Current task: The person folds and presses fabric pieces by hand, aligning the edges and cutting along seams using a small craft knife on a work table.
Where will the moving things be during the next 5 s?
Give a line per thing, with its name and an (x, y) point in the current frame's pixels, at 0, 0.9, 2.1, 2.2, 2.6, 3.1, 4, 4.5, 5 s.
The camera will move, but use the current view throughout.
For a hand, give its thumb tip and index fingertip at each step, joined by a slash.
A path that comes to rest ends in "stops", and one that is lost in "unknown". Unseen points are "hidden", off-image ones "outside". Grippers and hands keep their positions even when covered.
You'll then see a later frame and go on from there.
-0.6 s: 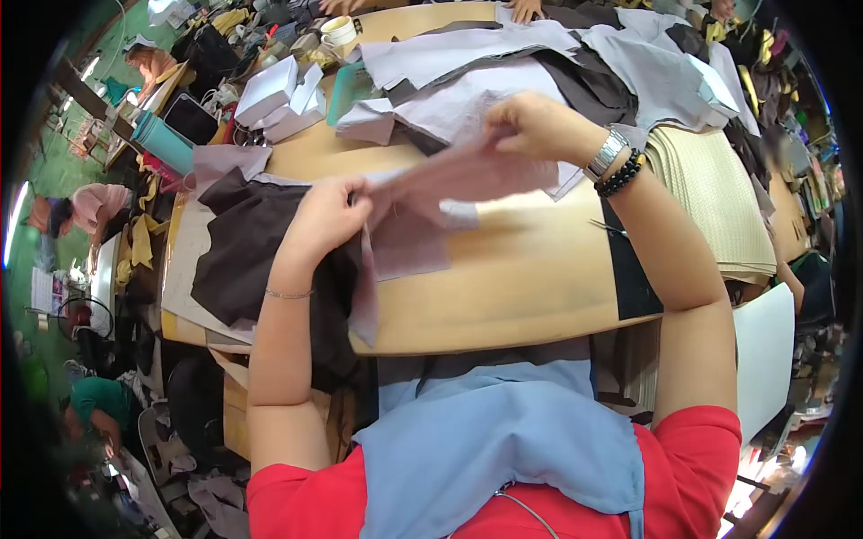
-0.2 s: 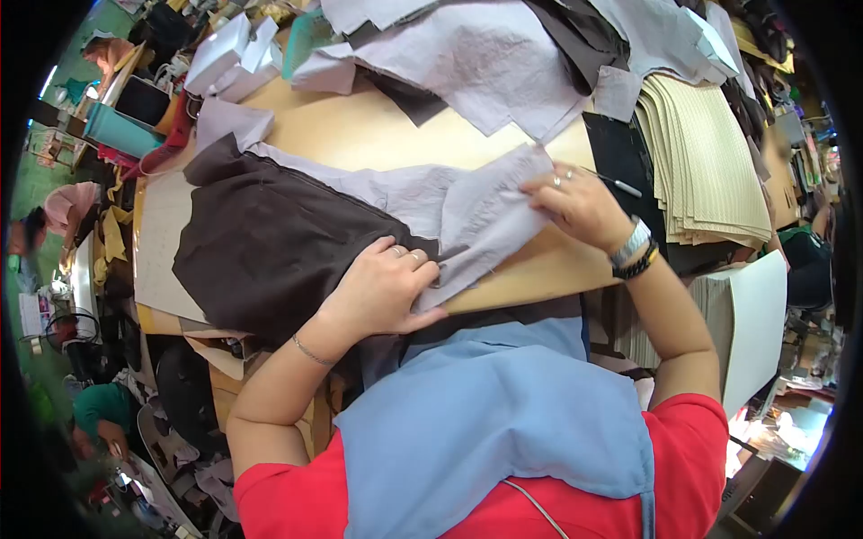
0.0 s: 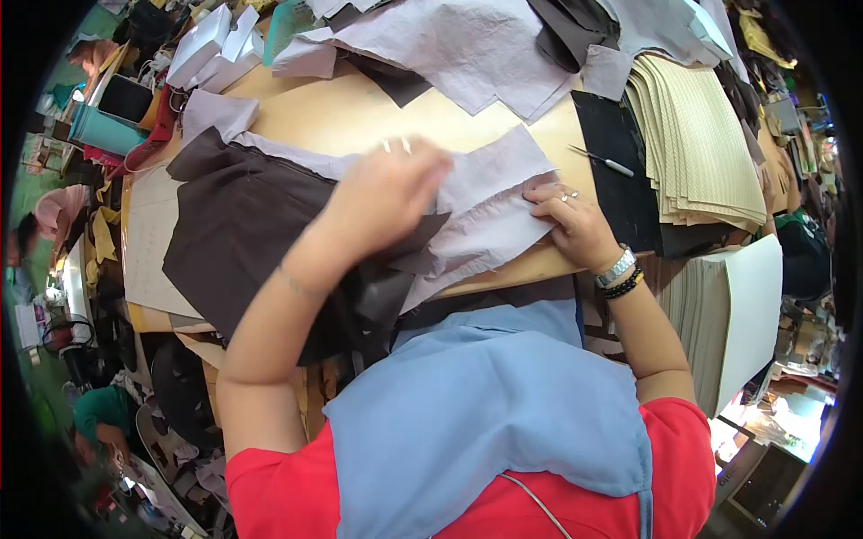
dark brown garment piece with lavender lining: (330, 209) (340, 215) (344, 222) (350, 218) (356, 223) stops
small gray-handled craft knife: (608, 163) (608, 163) (608, 163) (608, 163) (622, 149) (602, 141) (550, 150) stops
left hand: (451, 189)/(436, 166) (450, 214)/(430, 215) (491, 197)/(491, 153) (501, 191)/(498, 149) (504, 210)/(502, 154) stops
right hand: (553, 220)/(539, 212) (538, 197)/(540, 183) (508, 225)/(517, 183) (518, 219)/(524, 185) (607, 158)/(601, 140) (583, 154)/(573, 142) (525, 167)/(530, 156) stops

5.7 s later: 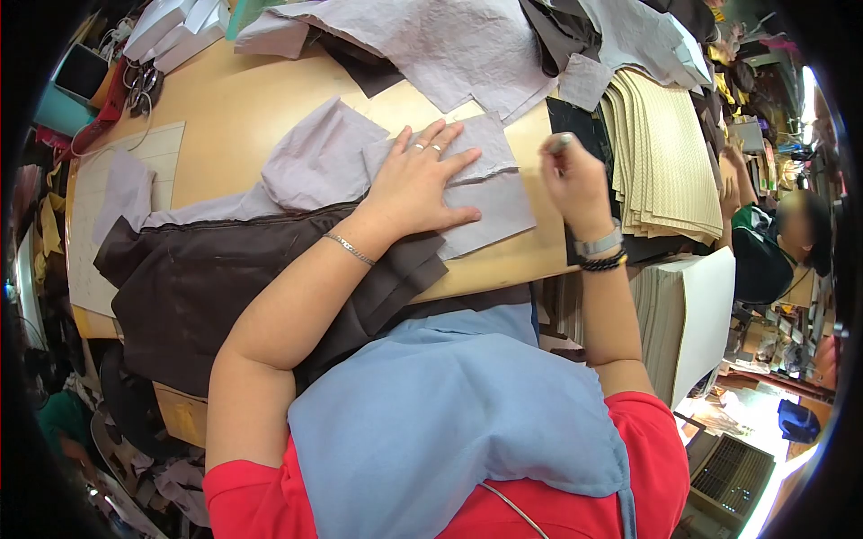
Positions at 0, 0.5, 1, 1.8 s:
small gray-handled craft knife: (558, 146) (547, 156) (533, 155) (538, 150)
right hand: (540, 154)/(547, 147) (517, 165)/(524, 158) (508, 166)/(516, 159) (509, 161)/(517, 153)

